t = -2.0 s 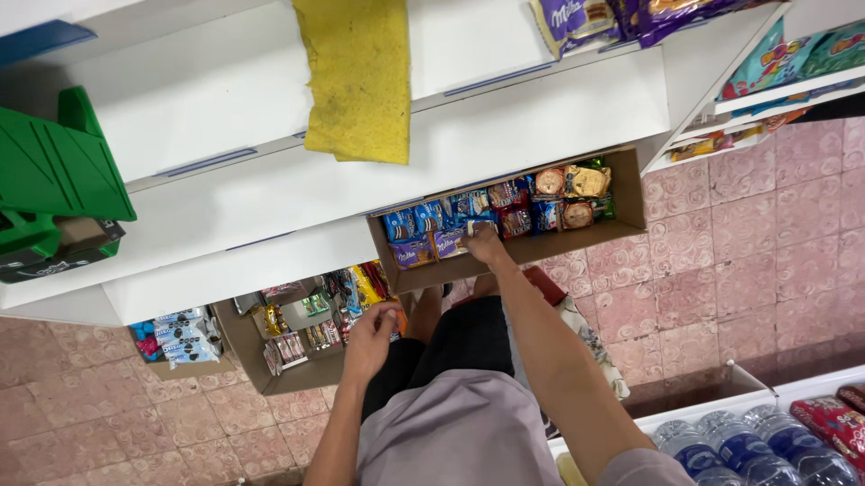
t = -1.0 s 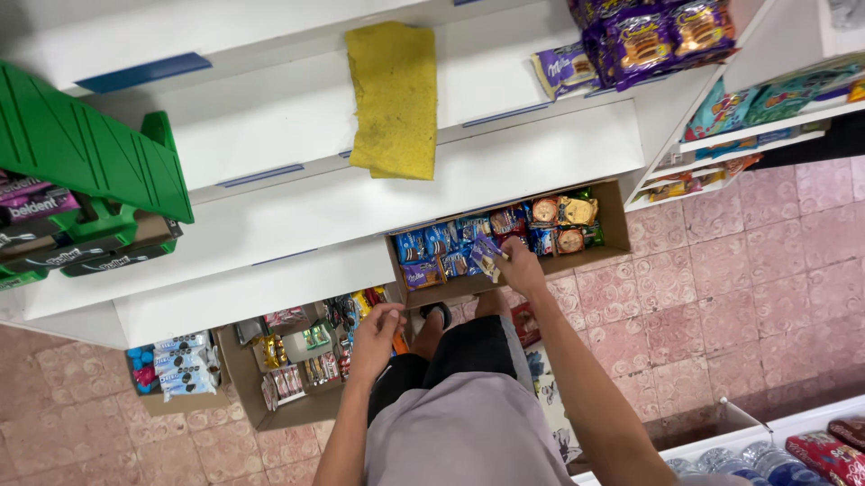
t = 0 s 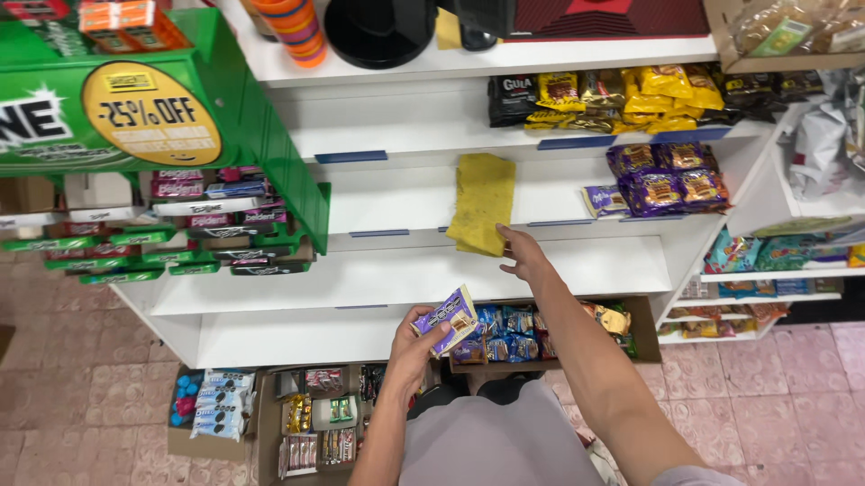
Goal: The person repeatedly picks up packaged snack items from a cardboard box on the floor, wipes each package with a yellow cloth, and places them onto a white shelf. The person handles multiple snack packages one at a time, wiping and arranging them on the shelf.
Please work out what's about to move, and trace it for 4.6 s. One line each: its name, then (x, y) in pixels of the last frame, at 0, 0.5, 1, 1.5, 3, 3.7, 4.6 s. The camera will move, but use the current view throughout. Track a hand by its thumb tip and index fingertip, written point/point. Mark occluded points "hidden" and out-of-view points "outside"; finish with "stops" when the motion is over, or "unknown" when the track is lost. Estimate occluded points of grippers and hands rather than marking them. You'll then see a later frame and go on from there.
yellow cloth: (482, 203) (524, 226) (549, 258) (549, 286) (564, 288) (462, 203) (462, 203)
purple and cream Milka packet: (447, 321) (464, 281) (515, 289) (533, 291) (479, 286) (523, 255) (586, 174)
left hand: (451, 330)/(441, 320) (448, 287)/(455, 274) (511, 275)/(530, 277) (502, 282)/(524, 280) (477, 296)/(459, 288) (513, 269)/(496, 259) (577, 184)/(565, 184)
right hand: (495, 229)/(504, 238) (523, 277)/(523, 239) (516, 313)/(528, 270) (579, 308)/(560, 285) (588, 283)/(575, 276) (579, 278)/(562, 277) (672, 360)/(652, 364)

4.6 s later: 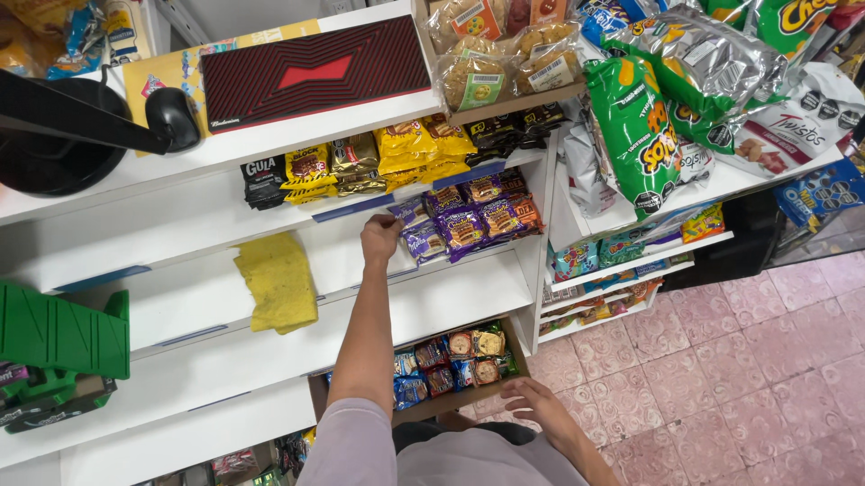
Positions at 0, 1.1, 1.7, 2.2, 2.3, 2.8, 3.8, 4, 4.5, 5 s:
yellow cloth: (277, 282) (277, 282) (277, 282) (277, 282) (277, 282) (277, 282) (277, 282) (281, 295) (284, 353) (313, 346)
purple and orange Milka packet: (358, 408) (358, 408) (362, 407) (359, 402) (360, 401) (378, 407) (233, 430) (226, 401) (242, 363) (267, 370)
left hand: (405, 224)/(398, 224) (362, 408)/(361, 404) (372, 421)/(359, 403) (370, 415)/(370, 401) (372, 412)/(370, 402) (385, 406)/(385, 391) (226, 440)/(232, 416) (218, 411)/(226, 384) (234, 351)/(277, 341) (249, 363)/(289, 354)
right hand: (520, 389)/(505, 396) (457, 413)/(454, 419) (486, 444)/(484, 448) (479, 442)/(478, 445) (478, 440)/(477, 443) (392, 407)/(395, 389) (294, 308)/(308, 305) (301, 322)/(302, 313) (253, 440)/(258, 375) (281, 434)/(289, 365)

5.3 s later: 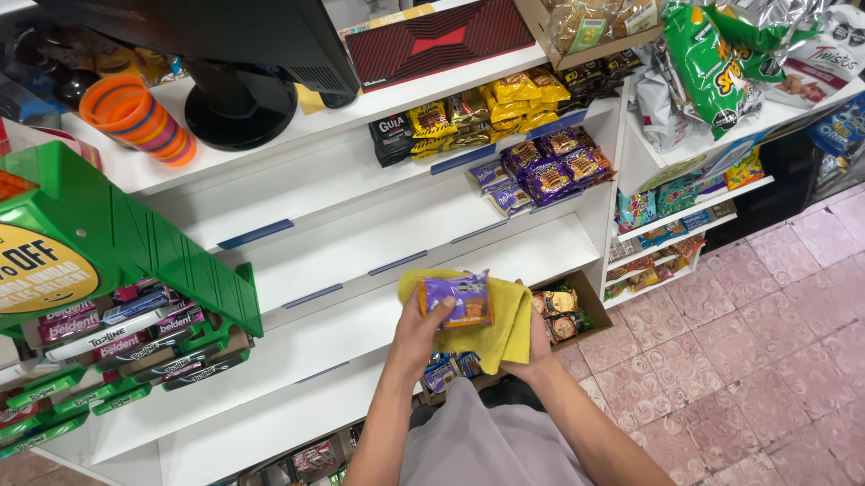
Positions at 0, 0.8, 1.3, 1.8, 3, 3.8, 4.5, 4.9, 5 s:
yellow cloth: (484, 324) (515, 327) (484, 279) (407, 232) stops
purple and orange Milka packet: (456, 300) (461, 307) (403, 321) (411, 329) (515, 239) (499, 201) (510, 195) stops
left hand: (459, 305)/(455, 293) (453, 318)/(435, 294) (400, 336)/(386, 326) (401, 338)/(396, 330) (504, 244)/(491, 244) (502, 205)/(490, 211) (500, 191)/(481, 204) (476, 202)/(471, 207) (461, 220)/(470, 222)
right hand: (499, 302)/(484, 273) (548, 305)/(514, 299) (516, 255)/(484, 259) (455, 242)/(451, 240) (544, 262)/(541, 232) (593, 302)/(579, 311) (587, 299)/(574, 311) (580, 306)/(568, 316) (574, 311)/(561, 319)

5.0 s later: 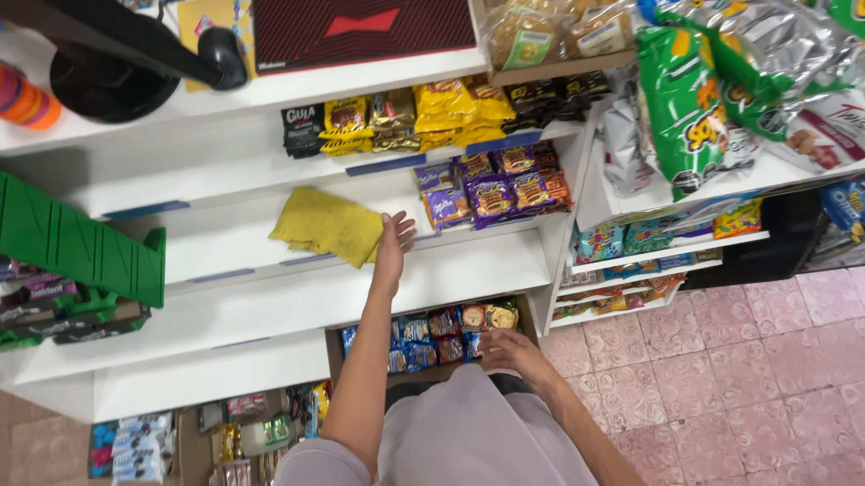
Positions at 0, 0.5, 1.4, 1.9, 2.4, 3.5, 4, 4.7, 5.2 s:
yellow cloth: (328, 225) (328, 225) (328, 225) (328, 225) (328, 225) (351, 245) (366, 299) (439, 319) (418, 364)
purple and cream Milka packet: (368, 370) (368, 370) (364, 372) (395, 395) (389, 347) (302, 320) (347, 305) (418, 282) (460, 289)
left hand: (383, 229)/(405, 227) (371, 360)/(374, 363) (386, 375)/(387, 385) (387, 385)/(388, 382) (368, 342)/(377, 328) (290, 342)/(298, 324) (327, 291)/(372, 275) (402, 291)/(415, 289) (460, 302)/(454, 291)
right hand: (492, 345)/(481, 348) (459, 365)/(454, 369) (443, 419)/(439, 421) (401, 401)/(415, 364) (375, 377)/(380, 364) (374, 253)/(377, 251) (355, 385)/(356, 318) (447, 344)/(445, 297) (506, 294)/(462, 301)

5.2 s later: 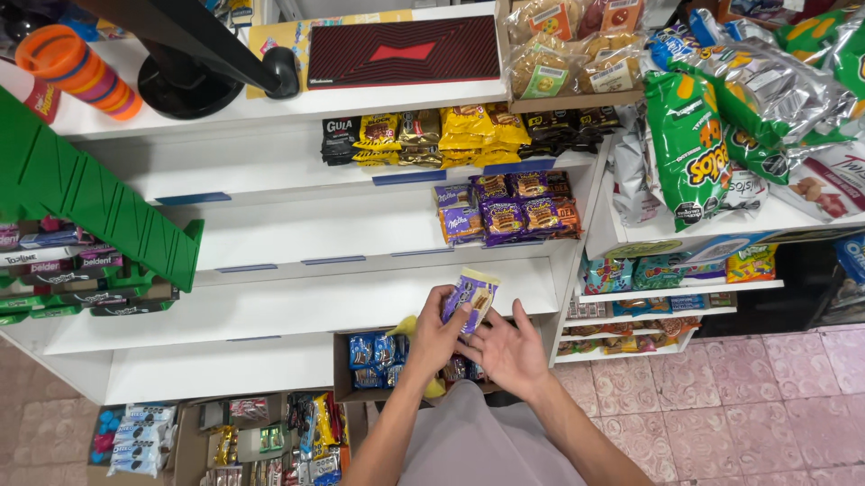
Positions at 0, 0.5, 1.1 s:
purple and cream Milka packet: (469, 301) (427, 314) (372, 406)
left hand: (468, 312)/(463, 302) (447, 335)/(414, 301) (367, 424)/(373, 404)
right hand: (513, 310)/(471, 314) (457, 327)/(436, 310) (443, 362)/(440, 352)

